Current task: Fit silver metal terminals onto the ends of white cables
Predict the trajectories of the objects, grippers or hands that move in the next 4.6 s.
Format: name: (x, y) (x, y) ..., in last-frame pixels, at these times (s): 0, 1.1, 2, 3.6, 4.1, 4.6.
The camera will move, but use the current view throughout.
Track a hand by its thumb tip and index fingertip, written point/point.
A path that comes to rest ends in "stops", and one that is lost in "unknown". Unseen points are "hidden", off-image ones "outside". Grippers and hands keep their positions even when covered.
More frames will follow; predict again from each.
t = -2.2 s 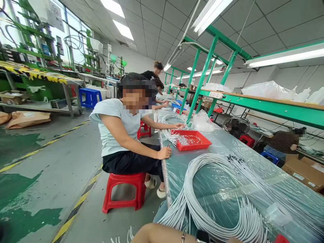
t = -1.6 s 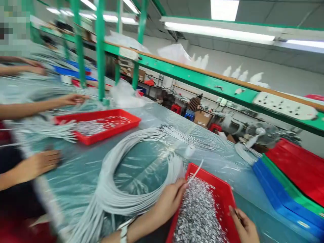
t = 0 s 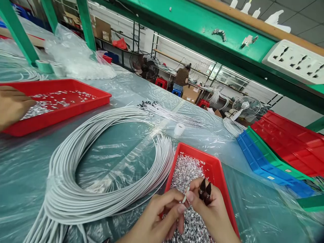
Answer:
dark thread snips: (205, 192) (195, 207) (192, 203) (196, 202) (201, 201) (204, 203)
white cable: (184, 198) (176, 195) (180, 202) (176, 203) (182, 206) (184, 210)
left hand: (186, 204)/(185, 213) (176, 195)/(176, 208) (177, 204)/(177, 214) (173, 202)/(178, 216) (179, 205)/(181, 225) (181, 207)/(181, 224)
right hand: (186, 191)/(185, 195) (181, 210)/(177, 196) (184, 205)/(177, 196) (181, 212)/(178, 198) (180, 212)/(186, 208) (184, 227)/(192, 212)

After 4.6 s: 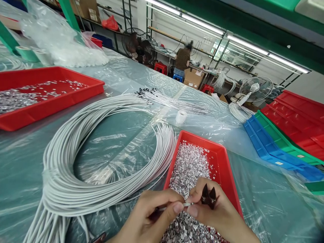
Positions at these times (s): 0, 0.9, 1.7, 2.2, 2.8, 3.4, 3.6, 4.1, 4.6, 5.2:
dark thread snips: (209, 196) (208, 192) (206, 188) (205, 189) (204, 193) (206, 195) (206, 195) (210, 177) (215, 183) (215, 200)
white cable: (186, 204) (184, 195) (184, 191) (183, 191) (183, 193) (181, 193) (182, 194) (181, 194) (182, 195) hidden
left hand: (182, 202)/(183, 218) (186, 199)/(186, 210) (183, 189)/(183, 202) (181, 188)/(181, 203) unknown
right hand: (186, 221)/(194, 207) (187, 197)/(190, 200) (186, 194)/(192, 198) (186, 197)/(192, 200) (186, 199)/(192, 202) (187, 201)/(192, 202) (187, 198)/(192, 200) (197, 173)/(203, 189) (196, 179)/(194, 187) (195, 194)/(211, 209)

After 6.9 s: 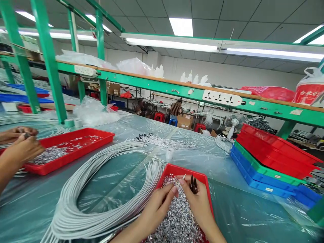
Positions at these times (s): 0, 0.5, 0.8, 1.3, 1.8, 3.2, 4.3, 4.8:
dark thread snips: (193, 185) (184, 194) (185, 192) (184, 194) (184, 194) (173, 193) (165, 193) (180, 190)
white cable: (178, 184) (171, 191) (170, 190) (168, 193) (168, 196) (169, 196) (161, 194) (165, 193)
left hand: (177, 189)/(176, 202) (170, 191)/(172, 201) (167, 192)/(170, 199) (165, 194)/(168, 194) (166, 199)/(170, 205) (165, 200)/(170, 202) (156, 197)/(163, 197) (161, 199)/(165, 202)
right hand: (180, 179)/(176, 183) (170, 191)/(165, 190) (171, 189)/(168, 191) (168, 194)/(167, 194) (167, 197)/(168, 194) (172, 193)/(170, 195) (165, 190)/(161, 195) (168, 191)/(168, 189)

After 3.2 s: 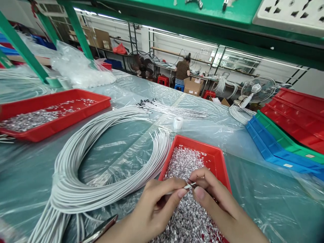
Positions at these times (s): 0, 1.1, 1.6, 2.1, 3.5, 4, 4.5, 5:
dark thread snips: (193, 185) (182, 185) (207, 185) (210, 185) (208, 181) (208, 178) (208, 176) (205, 178)
white cable: (186, 187) (176, 186) (181, 184) (186, 187) (184, 184) (183, 181) stops
left hand: (182, 192)/(188, 195) (169, 188)/(178, 189) (175, 189)/(181, 194) (180, 190)/(183, 198) (180, 185)/(181, 196) (177, 187)/(184, 187) (178, 186)/(183, 188) (178, 180)/(177, 191)
right hand: (194, 187)/(188, 185) (183, 186)/(175, 185) (188, 186)/(186, 181) (188, 191)/(194, 192) (188, 188)/(190, 189) (188, 181)/(192, 187) (187, 181)/(193, 185) (184, 183)/(190, 189)

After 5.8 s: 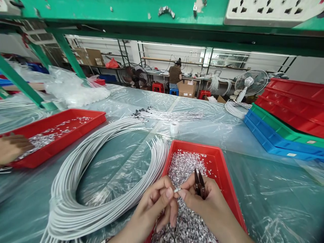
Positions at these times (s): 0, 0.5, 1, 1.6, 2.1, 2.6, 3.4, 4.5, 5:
dark thread snips: (199, 184) (199, 185) (199, 183) (214, 165) (230, 166) (248, 168) (294, 190) hidden (214, 195)
white cable: (177, 190) (175, 191) (175, 214) (172, 213) hidden hidden hidden hidden hidden
white cable: hidden hidden hidden hidden hidden hidden (150, 161) (196, 191) (199, 192)
left hand: (174, 187)/(174, 201) (174, 184)/(174, 201) (175, 202)/(170, 224) (186, 216)/(186, 224) unknown
right hand: (177, 195)/(184, 196) (176, 197)/(183, 197) (177, 192)/(182, 193) (199, 163)/(203, 170) unknown

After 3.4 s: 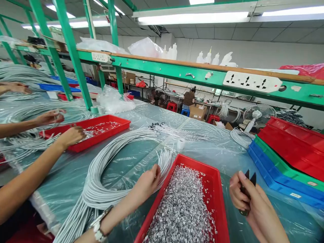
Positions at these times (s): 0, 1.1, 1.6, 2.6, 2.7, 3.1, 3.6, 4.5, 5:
dark thread snips: (248, 190) hidden (201, 188) (197, 187) (196, 190) (195, 192) (197, 194) (214, 215) (215, 218)
white cable: (158, 165) (189, 183) (191, 183) (193, 188) (193, 190) (195, 192) (195, 196) (196, 202) (197, 207)
left hand: (164, 173)/(163, 173) (187, 185)/(193, 197) (189, 181)/(189, 204) (193, 184)/(186, 208) (193, 185)/(186, 208) (194, 191)/(186, 212) (192, 194)/(184, 215) (197, 196)/(186, 218) (198, 200)/(189, 225)
right hand: (236, 170)/(229, 187) (205, 184)/(197, 186) (201, 187)/(191, 184) (199, 184)/(197, 203) (198, 186)/(197, 204) (196, 187)/(193, 202) (196, 192)/(192, 201) (203, 209)/(196, 206) (208, 217)/(199, 212)

